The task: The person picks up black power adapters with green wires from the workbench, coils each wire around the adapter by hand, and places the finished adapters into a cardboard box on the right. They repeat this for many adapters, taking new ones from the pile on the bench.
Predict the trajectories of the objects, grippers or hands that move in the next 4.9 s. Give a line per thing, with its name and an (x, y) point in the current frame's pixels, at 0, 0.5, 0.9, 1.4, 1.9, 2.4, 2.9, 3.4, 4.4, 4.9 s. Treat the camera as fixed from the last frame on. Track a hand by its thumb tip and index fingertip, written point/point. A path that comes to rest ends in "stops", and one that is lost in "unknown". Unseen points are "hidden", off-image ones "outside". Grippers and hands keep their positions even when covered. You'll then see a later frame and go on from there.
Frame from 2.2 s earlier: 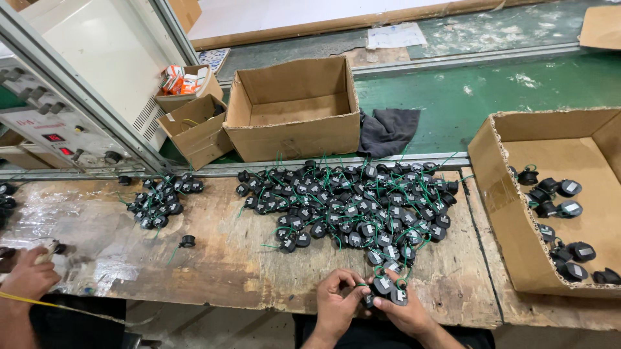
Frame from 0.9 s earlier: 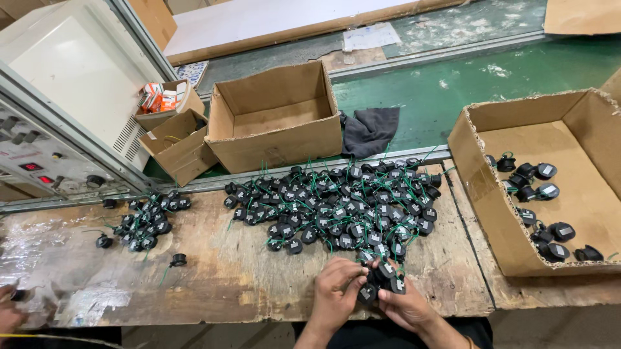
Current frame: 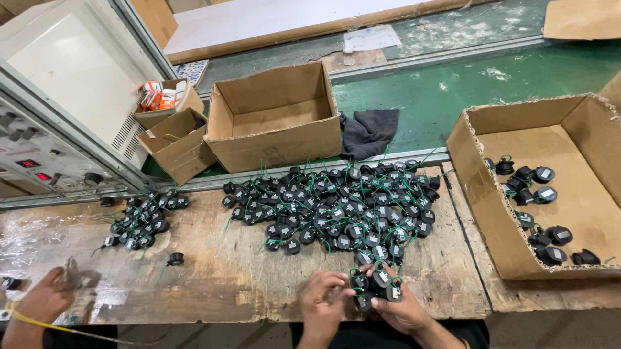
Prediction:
bunch of black adapters with coiled green wires: (379, 286) (371, 289) (369, 288) (368, 286) (374, 285) (372, 288) (371, 291) (543, 244) (561, 246) (561, 246)
black adapter with green wire: (273, 231) (274, 230) (262, 251) (273, 266) (363, 289) (364, 280) (370, 281) hidden hidden hidden
black adapter with green wire: (273, 244) (273, 244) (273, 244) (273, 244) (273, 244) (273, 244) (273, 244) (278, 248) (352, 292) (353, 304)
left hand: (346, 285)/(337, 283) (282, 250)/(273, 234) (265, 254)/(260, 243) (269, 271)/(270, 260) (358, 280)/(359, 271) (362, 290)/(351, 289) (264, 273)/(242, 262) (286, 265)/(283, 256) (345, 276)/(347, 273) (349, 290)/(340, 290)
right hand: (373, 303)/(371, 274) (372, 298)/(361, 270) (371, 296)/(359, 267) (376, 294)/(358, 259) (370, 297)/(361, 261) (357, 308)/(358, 267) (364, 306)/(363, 269) (509, 249)/(547, 208) (348, 304)/(341, 283) (347, 312)/(348, 299)

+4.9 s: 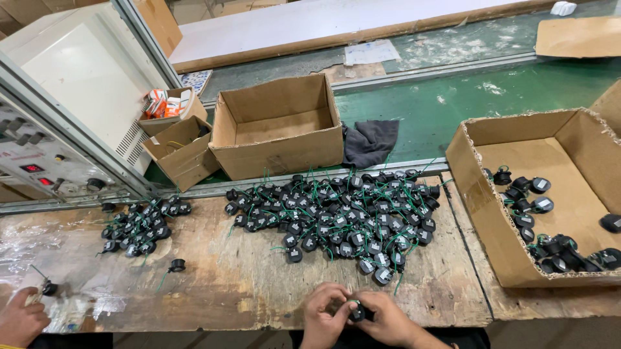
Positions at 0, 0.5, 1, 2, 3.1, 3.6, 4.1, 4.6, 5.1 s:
black adapter with green wire: (356, 311) (360, 306) (362, 296) hidden hidden hidden hidden hidden hidden
black adapter with green wire: (294, 255) (297, 260) (335, 283) (361, 302) hidden hidden hidden hidden hidden
black adapter with green wire: (290, 240) (290, 240) (290, 240) (290, 240) (358, 299) (356, 307) (373, 313) (380, 302) (379, 310)
black adapter with green wire: (309, 243) (309, 243) (309, 243) (309, 243) (309, 243) (309, 243) (311, 245) (312, 270) (360, 304)
left hand: (349, 298)/(341, 298) (303, 264)/(298, 257) (328, 284)/(305, 263) (335, 284)/(329, 283) (351, 283)/(353, 280) (354, 299)/(341, 293) (321, 256)/(310, 237) (320, 274)/(315, 264) (353, 291)/(356, 285)
right hand: (348, 321)/(348, 308) (356, 316)/(345, 298) (353, 309)/(350, 274) (353, 315)/(356, 294) (357, 318)/(353, 285) (353, 323)/(353, 297) (351, 324)/(361, 310) (353, 312)/(357, 291) (358, 320)/(358, 294)

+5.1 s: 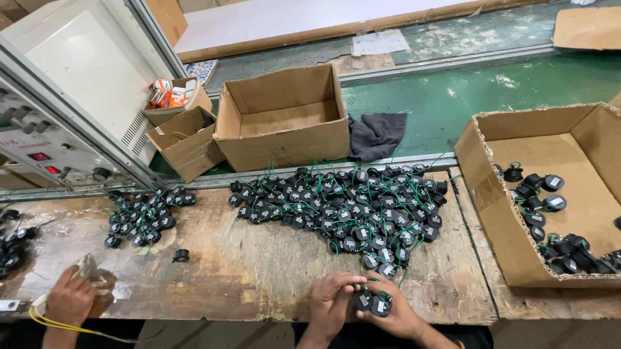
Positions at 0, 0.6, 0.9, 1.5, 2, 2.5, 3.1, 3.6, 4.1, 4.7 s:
black adapter with green wire: (381, 305) (380, 304) (374, 314) (375, 320) (375, 320) (370, 317) (371, 314) (379, 314) (383, 314) (376, 321)
black adapter with green wire: (363, 300) (361, 299) (355, 309) (356, 315) (354, 314) (350, 313) (352, 311) (360, 311) (364, 311) (356, 318)
small heap of black adapters with green wires: (146, 216) (146, 216) (146, 216) (154, 213) (156, 217) (213, 219) (278, 239) (275, 246) (279, 247) (268, 251)
left hand: (356, 286)/(359, 280) (346, 290)/(335, 282) (195, 224)/(183, 219) (157, 189)/(128, 188) (172, 195)/(150, 185) (232, 203)/(218, 189) (286, 217)/(274, 203) (246, 223)/(233, 212) (254, 239)/(237, 229) (186, 179)/(147, 175)
right hand: (360, 314)/(361, 288) (358, 313)/(357, 294) (355, 321)/(350, 302) (357, 328)/(352, 310) (356, 329)/(350, 308) (351, 326)/(346, 310) (352, 325)/(346, 306) (360, 324)/(353, 303) (365, 324)/(359, 304) (357, 332)/(352, 313)

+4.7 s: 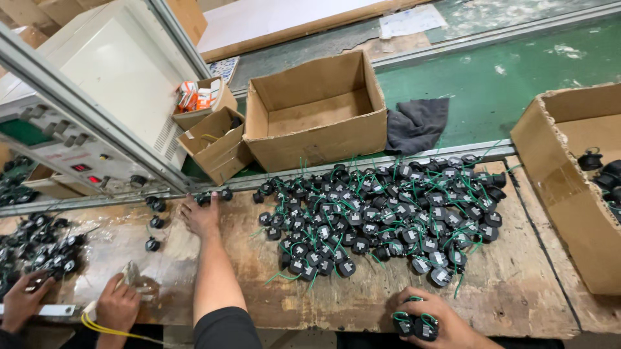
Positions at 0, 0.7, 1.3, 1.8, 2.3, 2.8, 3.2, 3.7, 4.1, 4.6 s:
black adapter with green wire: (426, 329) (414, 328) outside hidden hidden hidden hidden hidden hidden hidden
black adapter with green wire: (404, 325) (394, 324) outside hidden hidden hidden hidden hidden hidden hidden
black adapter with green wire: hidden (257, 236) (243, 263) (242, 268) (240, 263) (233, 259) (374, 279) (404, 295) (396, 309) (407, 308)
left hand: (216, 181)/(180, 178) (264, 230)/(253, 213) (251, 252)/(241, 246) (252, 258)/(250, 252) (249, 249)/(244, 245) (239, 246)/(238, 241) (365, 268)/(365, 263) (396, 294)/(400, 287) (392, 304)/(381, 299) (242, 271)/(219, 266)
right hand: (404, 338)/(397, 318) (393, 337)/(389, 319) outside (597, 243)/(616, 229) (385, 312)/(379, 297) (395, 316)/(390, 303) (402, 310)/(397, 270) (398, 307)/(393, 278) (394, 317)/(392, 298) (400, 316)/(391, 291)

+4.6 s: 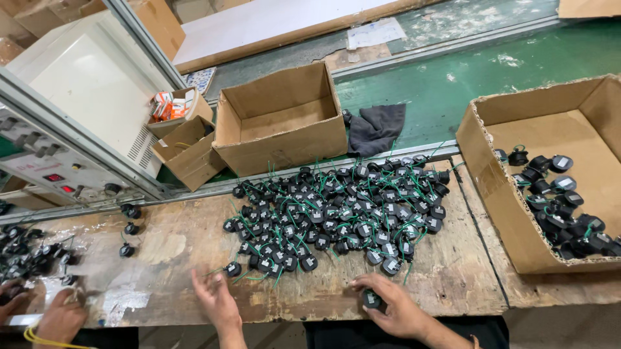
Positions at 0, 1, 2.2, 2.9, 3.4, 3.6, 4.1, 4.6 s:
black adapter with green wire: (233, 269) (372, 290) (371, 295) (378, 286) hidden hidden hidden hidden
black adapter with green wire: hidden hidden (291, 240) (287, 234) (376, 293) (373, 291) (375, 304) (380, 301)
left hand: (218, 274)/(196, 269) (362, 281)/(363, 276) (294, 238)/(290, 228) (284, 230)/(286, 227) (365, 274)/(367, 271) (364, 292)/(361, 287) (345, 292)/(336, 288) (330, 287)/(323, 285)
right hand: (366, 307)/(357, 284) (365, 305)/(361, 281) (366, 306)/(355, 278) (367, 297)/(362, 280) (368, 307)/(366, 275) (364, 305)/(365, 285) (355, 316)/(364, 298) (359, 312)/(365, 298)

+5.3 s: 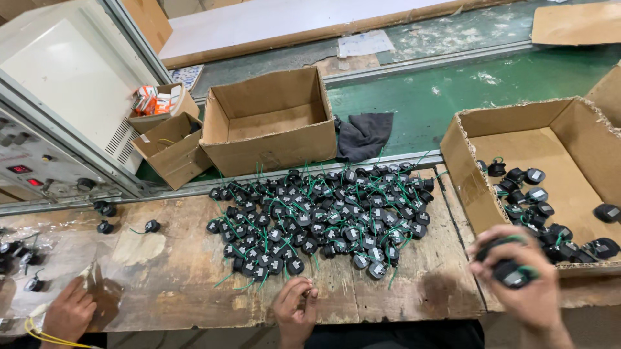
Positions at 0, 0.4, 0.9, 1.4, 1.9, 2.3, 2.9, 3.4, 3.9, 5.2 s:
black adapter with green wire: hidden hidden (290, 253) (290, 253) (287, 256) (322, 271) (351, 311) (354, 303) (354, 310) (363, 306)
black adapter with green wire: (295, 266) (295, 266) (295, 266) (295, 266) (295, 266) (295, 266) (295, 266) (295, 266) (295, 266) (348, 305)
left hand: (315, 287)/(309, 286) (317, 284)/(311, 282) (295, 281)/(293, 276) (296, 274)/(295, 266) (280, 266)/(274, 258) (313, 269)/(308, 261) (336, 292)/(337, 287) (351, 301)/(341, 300) (303, 278)/(295, 277) (341, 292)/(339, 285)
right hand: (473, 271)/(487, 268) (525, 223)/(552, 212) (352, 314)/(347, 297) (352, 305)/(347, 295) (349, 307)/(344, 295) (350, 303)/(345, 267) (342, 327)/(339, 310) (344, 319)/(342, 296) (344, 322)/(339, 306) (349, 318)/(343, 294)

